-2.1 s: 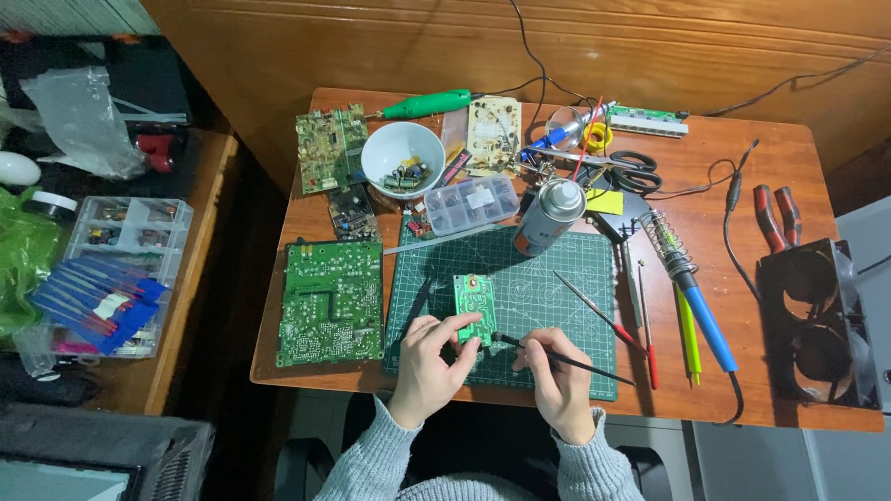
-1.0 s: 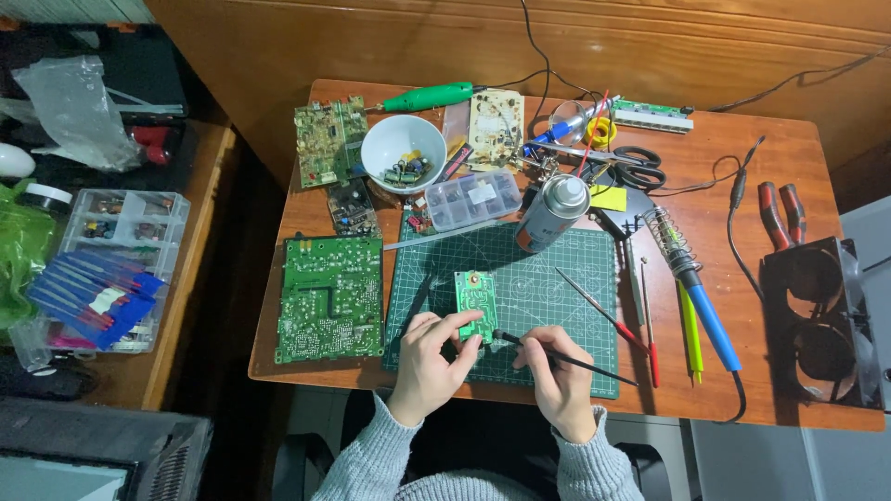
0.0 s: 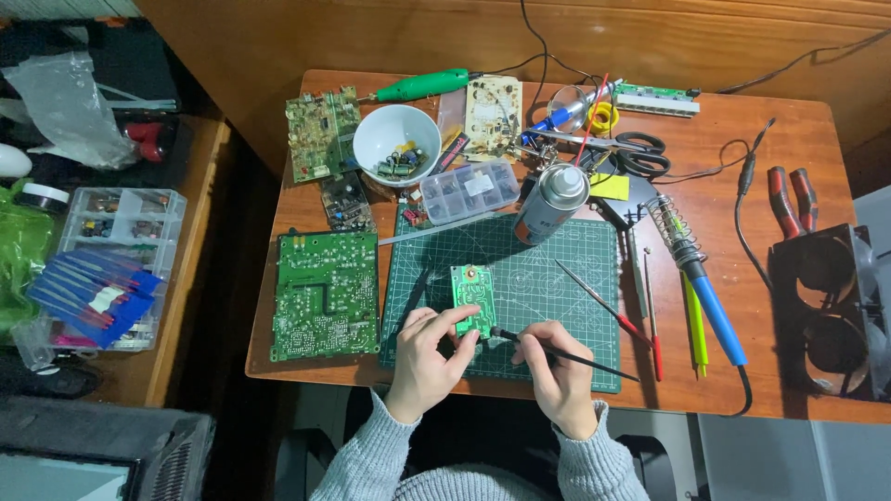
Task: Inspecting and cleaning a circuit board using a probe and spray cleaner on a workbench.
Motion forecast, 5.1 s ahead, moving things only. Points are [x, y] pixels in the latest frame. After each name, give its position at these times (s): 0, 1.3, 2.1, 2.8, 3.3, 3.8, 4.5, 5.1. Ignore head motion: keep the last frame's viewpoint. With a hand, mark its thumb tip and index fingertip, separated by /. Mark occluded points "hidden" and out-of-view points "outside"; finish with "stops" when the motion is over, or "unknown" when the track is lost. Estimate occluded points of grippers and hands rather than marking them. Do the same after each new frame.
left hand: [475, 332]/[479, 310] [474, 332]/[480, 310] [476, 332]/[479, 307] [462, 324]/[462, 286] [460, 325]/[469, 292] [460, 325]/[479, 298] [479, 332]/[478, 293] [478, 334]/[485, 299]

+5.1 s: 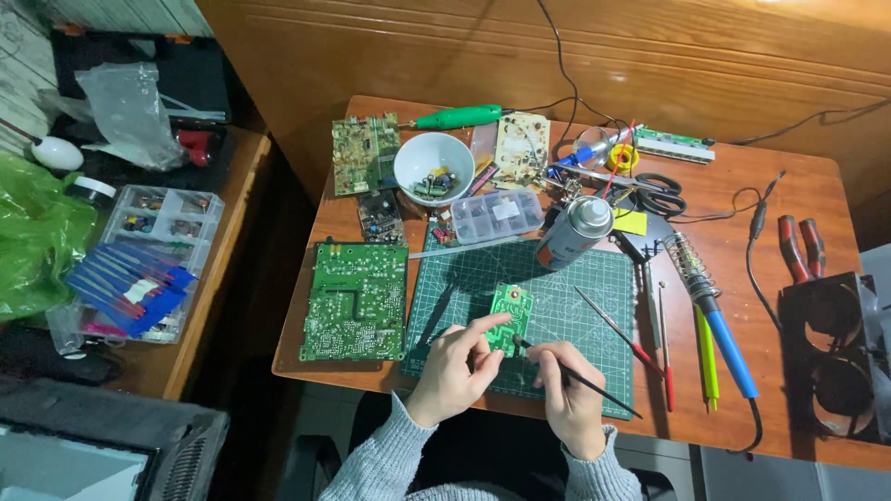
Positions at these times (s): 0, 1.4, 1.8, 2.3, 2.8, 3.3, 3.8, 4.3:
left hand: [500, 351]/[509, 317] [488, 347]/[498, 308] [492, 351]/[488, 298] [495, 353]/[499, 312] [497, 355]/[501, 316] [496, 356]/[503, 323] stops
right hand: [547, 352]/[528, 355] [545, 355]/[527, 354] [551, 350]/[536, 344] [547, 355]/[535, 350] [566, 346]/[547, 344] [552, 354]/[533, 355] [552, 357]/[534, 359] [559, 352]/[540, 351]

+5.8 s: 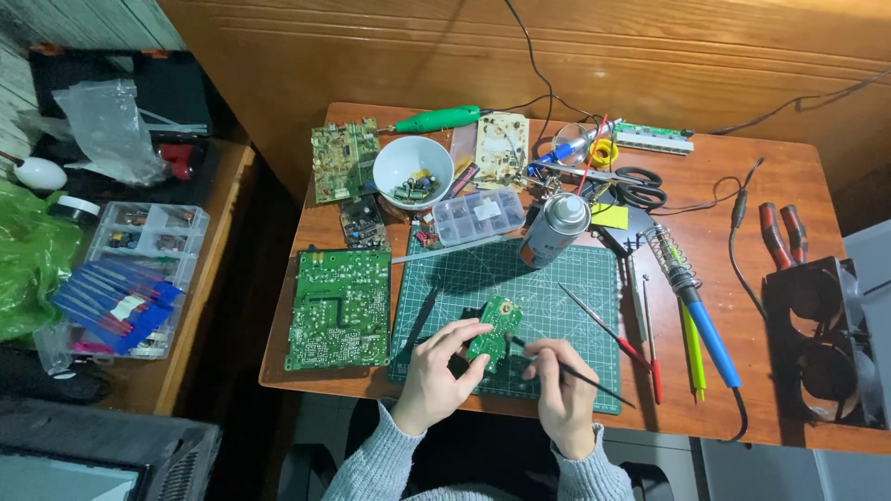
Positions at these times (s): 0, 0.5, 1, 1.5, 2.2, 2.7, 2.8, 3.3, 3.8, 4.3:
small green circuit board: [493, 331] [492, 338] [490, 338] [487, 340] [490, 338] [488, 333] [493, 339] [495, 357] stops
thin black brush: [571, 370] [589, 376] [590, 377] [585, 378] [591, 379] [594, 387] [589, 384] [575, 378] [574, 378] [582, 387]
left hand: [484, 357]/[490, 329] [480, 353]/[484, 326] [478, 353]/[482, 322] [484, 357]/[485, 320] [483, 350]/[487, 335] [471, 341]/[483, 331] [471, 344]/[486, 339] [496, 370]/[494, 338] [499, 373]/[494, 337] [504, 375]/[496, 335]
right hand: [546, 350]/[525, 350] [571, 352]/[548, 347] [573, 354]/[551, 347] [569, 355]/[544, 350] [575, 356]/[552, 348] [582, 370]/[560, 355] [575, 366]/[553, 351] [552, 356]/[532, 346] [553, 360]/[531, 349] [563, 372]/[539, 356]

